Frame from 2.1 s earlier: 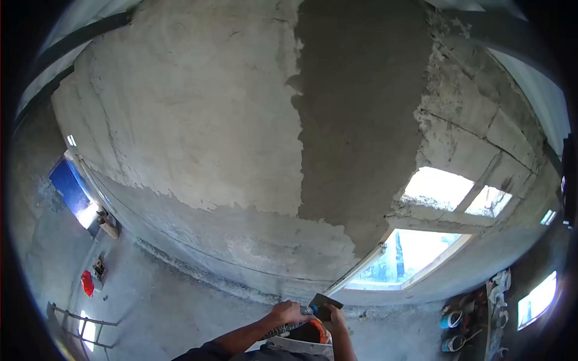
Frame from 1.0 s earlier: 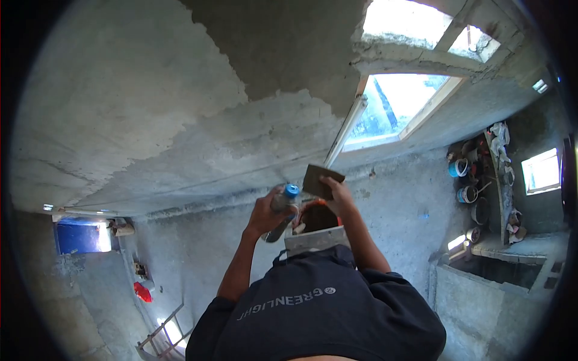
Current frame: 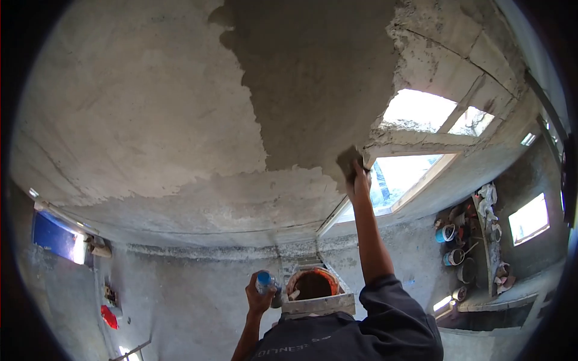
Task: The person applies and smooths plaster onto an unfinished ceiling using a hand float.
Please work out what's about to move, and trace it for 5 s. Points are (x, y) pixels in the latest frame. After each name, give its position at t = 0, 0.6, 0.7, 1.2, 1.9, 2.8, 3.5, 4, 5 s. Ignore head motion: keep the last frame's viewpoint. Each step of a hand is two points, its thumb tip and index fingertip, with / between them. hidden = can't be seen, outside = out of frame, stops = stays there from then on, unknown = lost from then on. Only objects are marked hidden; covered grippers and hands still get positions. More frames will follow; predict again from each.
flat dark plastering float pad: (350, 162) (321, 75) (338, 52) (327, 54) (297, 104) hidden (301, 67) (326, 46) (308, 101)
right hand: (357, 161)/(356, 155) (319, 80)/(325, 56) (337, 62)/(345, 37) (325, 68)/(334, 40) (302, 100)/(294, 82) (308, 59)/(308, 38) (300, 70)/(303, 50) (326, 46)/(335, 27) (305, 95)/(302, 82)

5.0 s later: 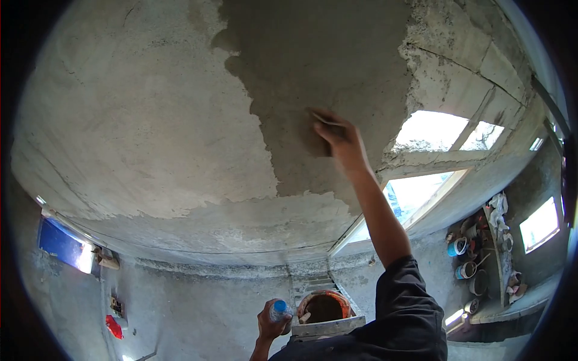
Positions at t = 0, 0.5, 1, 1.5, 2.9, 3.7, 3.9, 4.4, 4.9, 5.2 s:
flat dark plastering float pad: (321, 133) (362, 156) (260, 169) hidden (362, 77) (306, 145) (353, 104) (287, 155) (370, 264) (371, 242)
right hand: (317, 127)/(313, 111) (366, 161)/(365, 152) (266, 165)/(255, 159) (373, 278)/(370, 274) (357, 80)/(372, 57) (311, 144)/(299, 130) (351, 102)/(347, 97) (288, 156)/(273, 141) (365, 266)/(368, 263) (374, 234)/(372, 231)

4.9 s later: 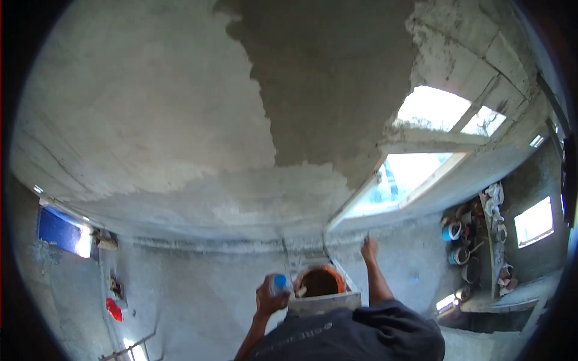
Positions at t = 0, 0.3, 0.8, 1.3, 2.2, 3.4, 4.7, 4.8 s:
flat dark plastering float pad: (367, 240) (368, 217) (321, 37) (321, 40) (319, 56) (327, 63) (306, 76) (307, 76)
right hand: (362, 242)/(364, 239) (372, 209)/(370, 206) (327, 39)/(326, 16) (328, 44)/(324, 17) (315, 62)/(318, 36) (330, 64)/(326, 42) (309, 75)/(310, 43) (309, 74)/(310, 43)

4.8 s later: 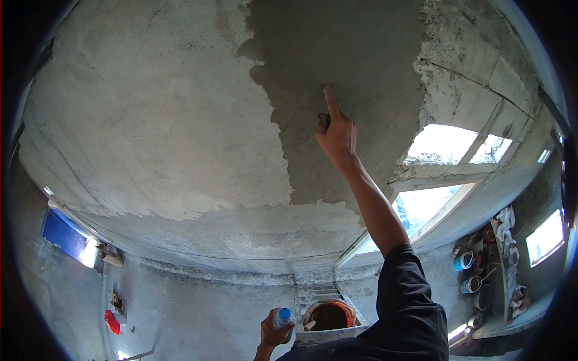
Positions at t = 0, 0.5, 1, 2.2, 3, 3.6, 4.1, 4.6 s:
clear plastic bottle with blue cap: (284, 320) (284, 320) (289, 320) (299, 324) (299, 318) (303, 326) (308, 313) (292, 316)
flat dark plastering float pad: (324, 120) (325, 121) (380, 282) (383, 320) (369, 314) (343, 290) (397, 292) (387, 182)
left hand: (296, 323)/(282, 311) (296, 323)/(282, 311) (299, 324)/(287, 312) (311, 328)/(297, 313) (303, 308)/(293, 299) (335, 309)/(317, 304) (317, 312)/(306, 299) (302, 316)/(289, 308)
right hand: (326, 118)/(327, 88) (326, 119)/(327, 94) (377, 296)/(375, 293) (377, 311)/(381, 316) (369, 309)/(367, 308) (344, 284)/(341, 282) (398, 291)/(401, 291) (389, 181)/(394, 169)

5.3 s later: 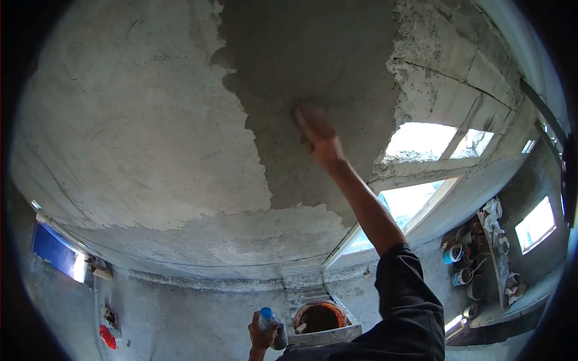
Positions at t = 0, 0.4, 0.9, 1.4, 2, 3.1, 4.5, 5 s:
flat dark plastering float pad: (303, 125) (293, 116) (297, 88) (312, 70) (299, 101) (302, 76) (288, 121) (284, 114)
right hand: (306, 133)/(299, 110) (298, 123)/(289, 103) (301, 94)/(299, 68) (316, 74)/(316, 48) (306, 101)/(301, 76) (307, 81)/(300, 55) (288, 124)/(286, 113) (284, 112)/(283, 105)

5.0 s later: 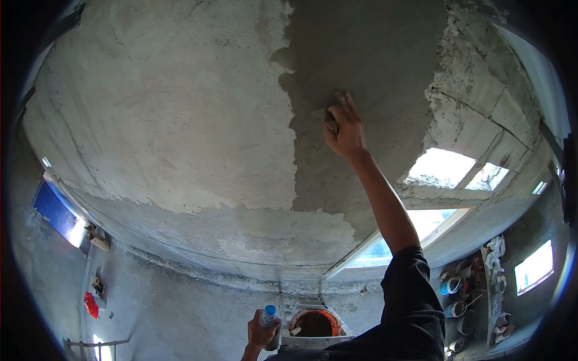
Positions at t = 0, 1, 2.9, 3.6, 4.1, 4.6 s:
clear plastic bottle with blue cap: (270, 320) (270, 321) (275, 321) stops
flat dark plastering float pad: (331, 121) (333, 124) (369, 329) (412, 154) (371, 151) (360, 162)
left hand: (281, 320)/(267, 314) (281, 320)/(267, 314) (287, 323)/(272, 315) stops
right hand: (331, 119)/(332, 112) (331, 123)/(333, 116) (368, 323)/(372, 320) (406, 156)/(413, 143) (372, 144)/(372, 124) (361, 153)/(357, 135)

